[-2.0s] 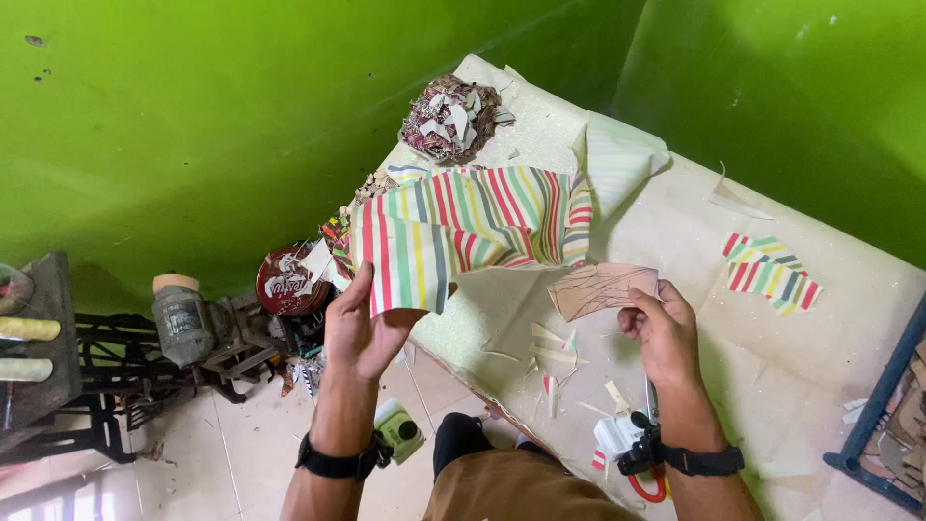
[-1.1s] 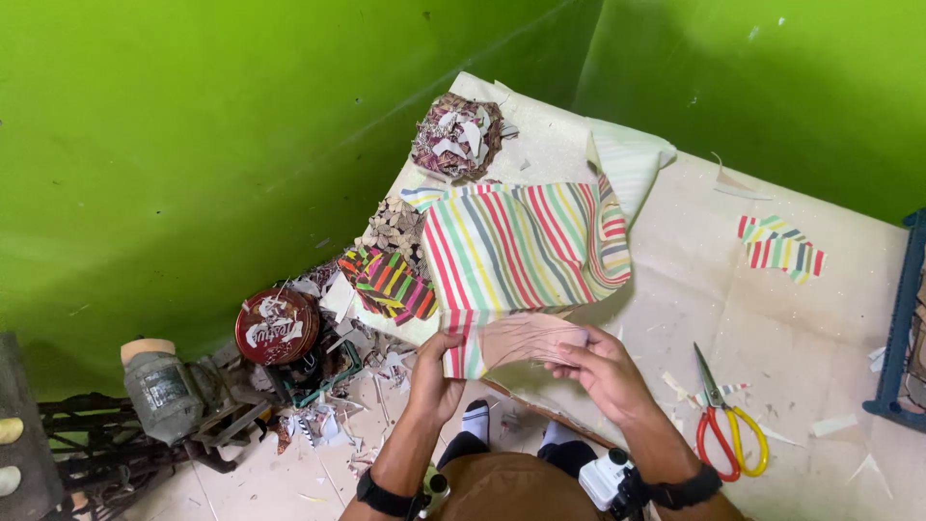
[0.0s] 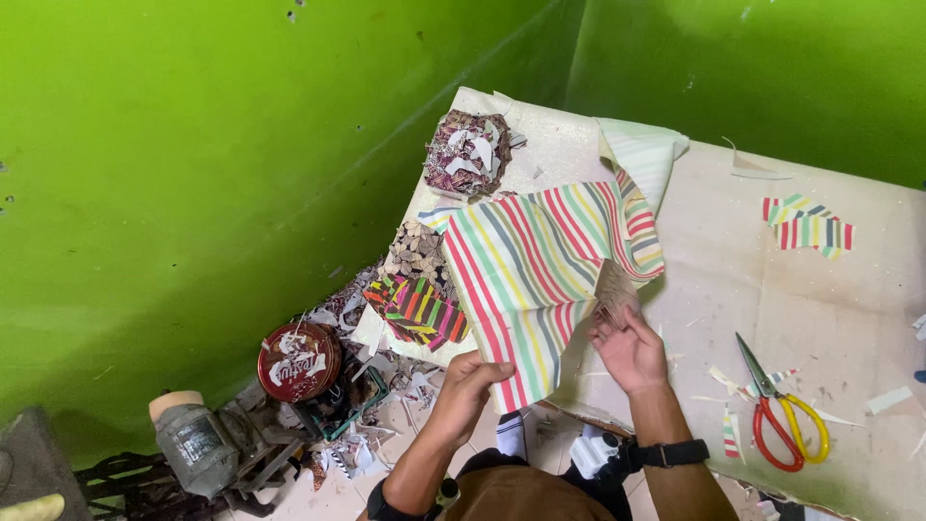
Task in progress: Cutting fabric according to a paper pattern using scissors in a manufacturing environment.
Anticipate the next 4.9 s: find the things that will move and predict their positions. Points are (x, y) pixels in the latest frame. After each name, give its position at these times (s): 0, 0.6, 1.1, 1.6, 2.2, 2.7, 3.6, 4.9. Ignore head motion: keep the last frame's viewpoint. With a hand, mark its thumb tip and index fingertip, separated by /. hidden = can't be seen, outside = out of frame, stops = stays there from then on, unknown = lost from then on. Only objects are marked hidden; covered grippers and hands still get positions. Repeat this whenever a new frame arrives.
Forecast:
large striped fabric sheet: (543, 268) (563, 235) (569, 245) (540, 240) (524, 280) (530, 270) stops
curved brown paper pattern: (613, 289) (575, 322) (592, 290) (649, 319) (647, 364) (655, 369) (726, 357) (700, 308)
red and yellow handled scissors: (776, 405) (776, 405) (776, 405) (776, 405) (776, 405) (776, 405) (776, 405) (745, 390)
left hand: (505, 366)/(521, 357) (518, 281)/(538, 276) (537, 318)/(558, 314) (426, 299)/(441, 290) (435, 382)/(440, 382) (574, 387)/(579, 379) (599, 339)/(605, 340) (640, 357)/(644, 351)
right hand: (629, 308)/(614, 293) (598, 337)/(599, 319) (580, 291)/(579, 291) (664, 333)/(668, 334) (660, 382)/(660, 371) (681, 383)/(675, 373) (756, 364)/(752, 365) (747, 434)/(764, 404)

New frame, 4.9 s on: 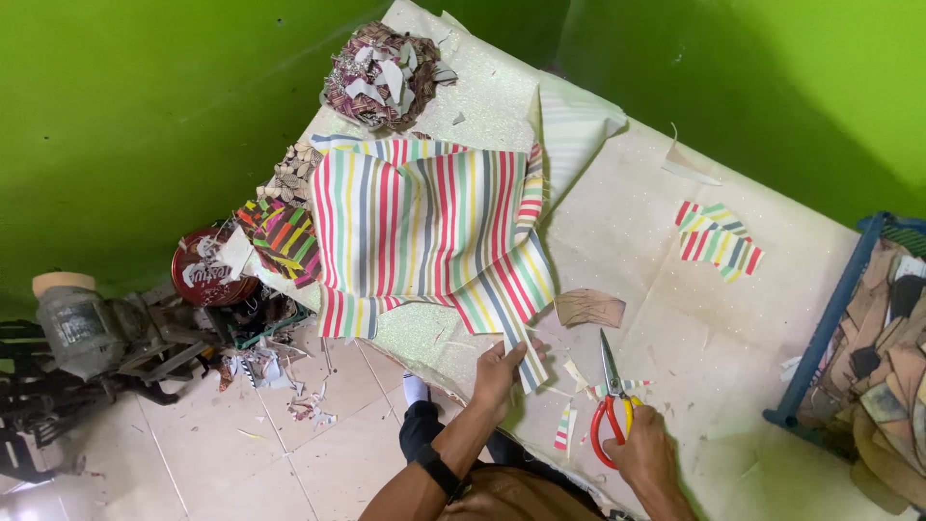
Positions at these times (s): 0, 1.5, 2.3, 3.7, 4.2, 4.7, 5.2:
large striped fabric sheet: (427, 232) (434, 225) (435, 227) (423, 230) (426, 221) (395, 218) (402, 220)
red and yellow handled scissors: (615, 401) (560, 316) (552, 332) (605, 404) (610, 399) (590, 399) (590, 399)
left hand: (522, 344)/(531, 339) (517, 355)/(527, 356) (522, 362)/(530, 364) (460, 306)/(454, 312) (435, 288)/(435, 292) (388, 282)/(389, 285) (424, 311)/(428, 295)
right hand: (610, 440)/(638, 416) (590, 334)/(582, 334) (578, 328)/(584, 347) (599, 429)/(620, 410) (602, 415)/(631, 415) (510, 274)/(517, 250) (493, 283)/(486, 280)

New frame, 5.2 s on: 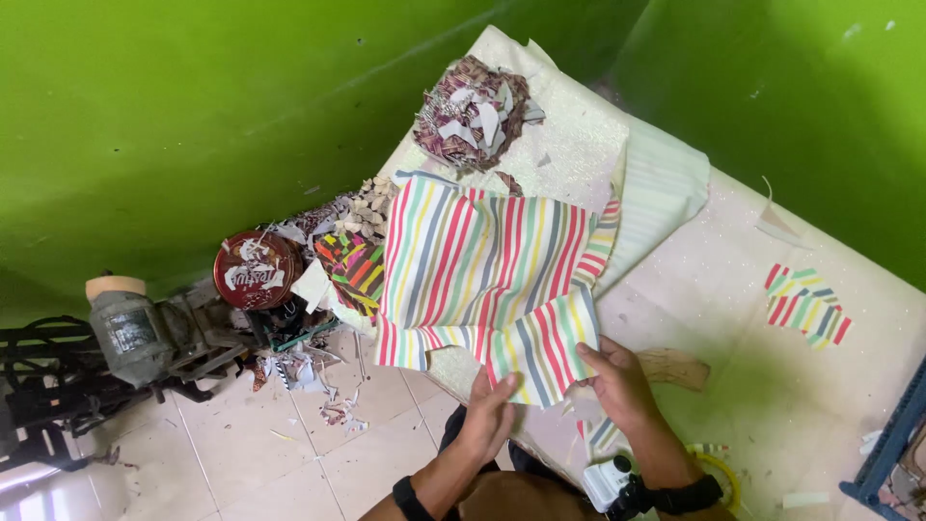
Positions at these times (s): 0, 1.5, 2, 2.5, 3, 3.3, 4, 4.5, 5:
curved brown paper pattern: (670, 368) (628, 389) (576, 374) (566, 369) (571, 377) (570, 374) (567, 370) (564, 379) (566, 383)
red and yellow handled scissors: (709, 470) (709, 470) (709, 470) (709, 470) (709, 470) (709, 470) (709, 470) (696, 482) (701, 493)
left hand: (514, 377)/(510, 354) (544, 397)/(548, 380) (536, 409)/(548, 385) (541, 383)/(554, 373) (545, 391)/(554, 381) (560, 399)/(562, 387) (574, 379)/(560, 363) (582, 390)/(558, 369) (583, 395)/(568, 379)
right hand: (581, 347)/(570, 340) (665, 377)/(664, 356) (605, 366)/(602, 349) (593, 362)/(594, 346) (611, 362)/(610, 348) (606, 363)/(606, 354) (609, 362)/(612, 354) (709, 510)/(717, 479) outside/(720, 501)

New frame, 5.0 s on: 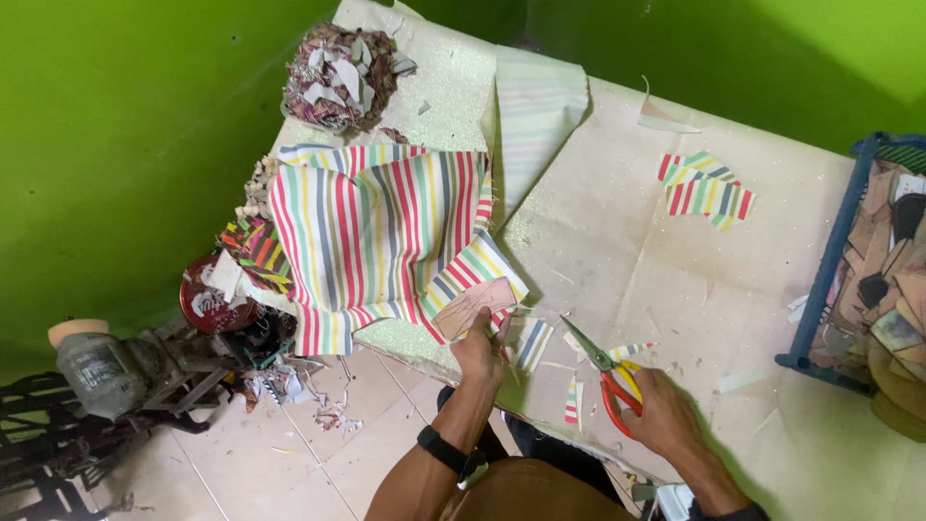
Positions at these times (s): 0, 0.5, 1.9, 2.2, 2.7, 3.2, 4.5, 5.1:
large striped fabric sheet: (388, 234) (392, 228) (392, 224) (396, 224) stops
red and yellow handled scissors: (611, 375) (568, 374) (520, 349) (519, 350) (520, 350) (522, 352) (524, 341) (522, 336)
right hand: (630, 409)/(640, 383) (576, 401)/(567, 382) (533, 359)/(521, 352) (536, 359)/(517, 351) (536, 359)/(517, 352) (532, 361)/(520, 357) (529, 353)/(528, 356) (527, 346)/(527, 348)

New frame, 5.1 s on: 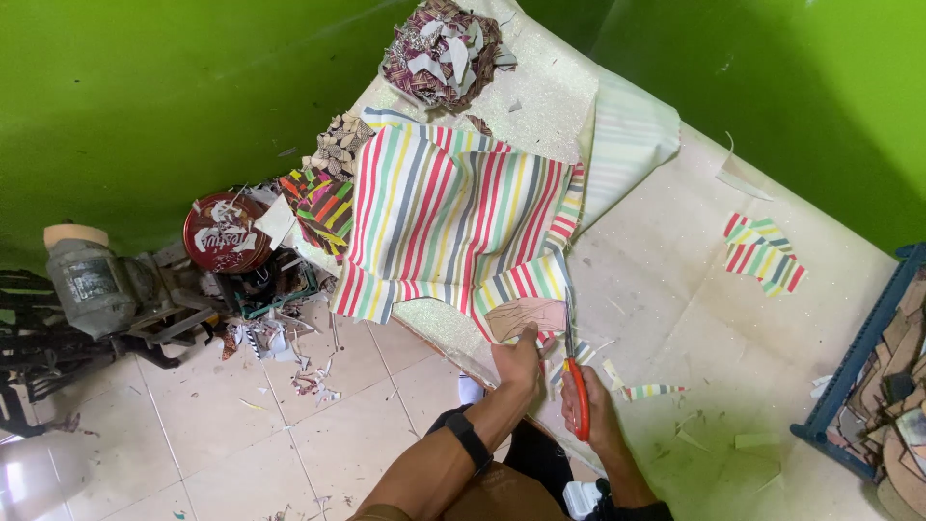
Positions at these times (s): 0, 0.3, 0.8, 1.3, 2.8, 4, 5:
red and yellow handled scissors: (573, 366) (578, 374) (609, 359) (611, 330) (619, 318) (609, 307) (595, 290)
right hand: (567, 375)/(562, 376) (579, 384)/(567, 381) (618, 354)/(597, 375) (624, 329)/(607, 344) (633, 321)/(634, 333) (615, 302)/(619, 320) (604, 286)/(607, 302)

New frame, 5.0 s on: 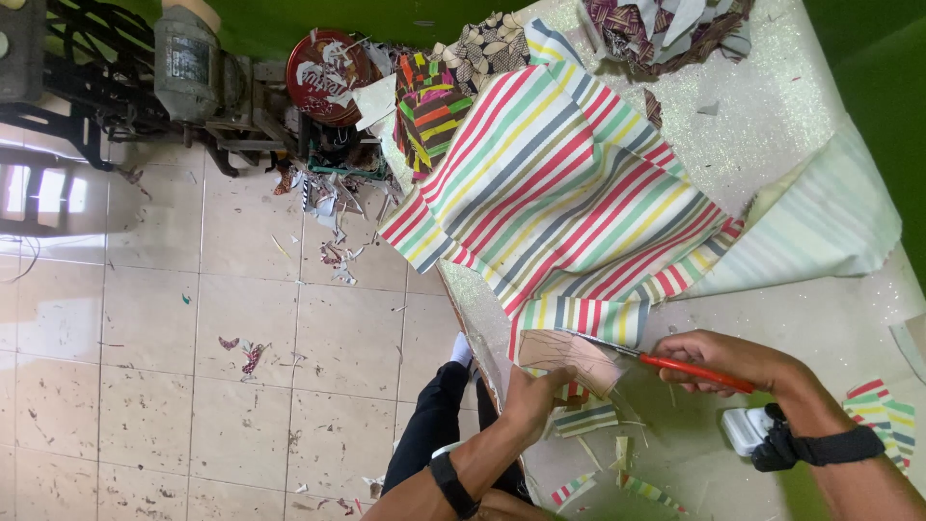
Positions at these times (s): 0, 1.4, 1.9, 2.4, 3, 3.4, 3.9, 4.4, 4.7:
red and yellow handled scissors: (658, 360) (671, 362) (629, 371) (606, 368) (615, 372) (698, 381) (660, 358) (634, 350) (630, 350)
left hand: (572, 370)/(572, 353) (573, 381)/(571, 365) (572, 377)/(571, 362) (553, 365)/(562, 361) stops
right hand: (671, 364)/(663, 380) (679, 380)/(682, 382) (611, 397)/(624, 377) (597, 395)/(609, 376) (607, 399)/(616, 375) (712, 411)/(708, 399) (672, 391)/(658, 365) (647, 381)/(642, 358) (645, 381)/(637, 354)

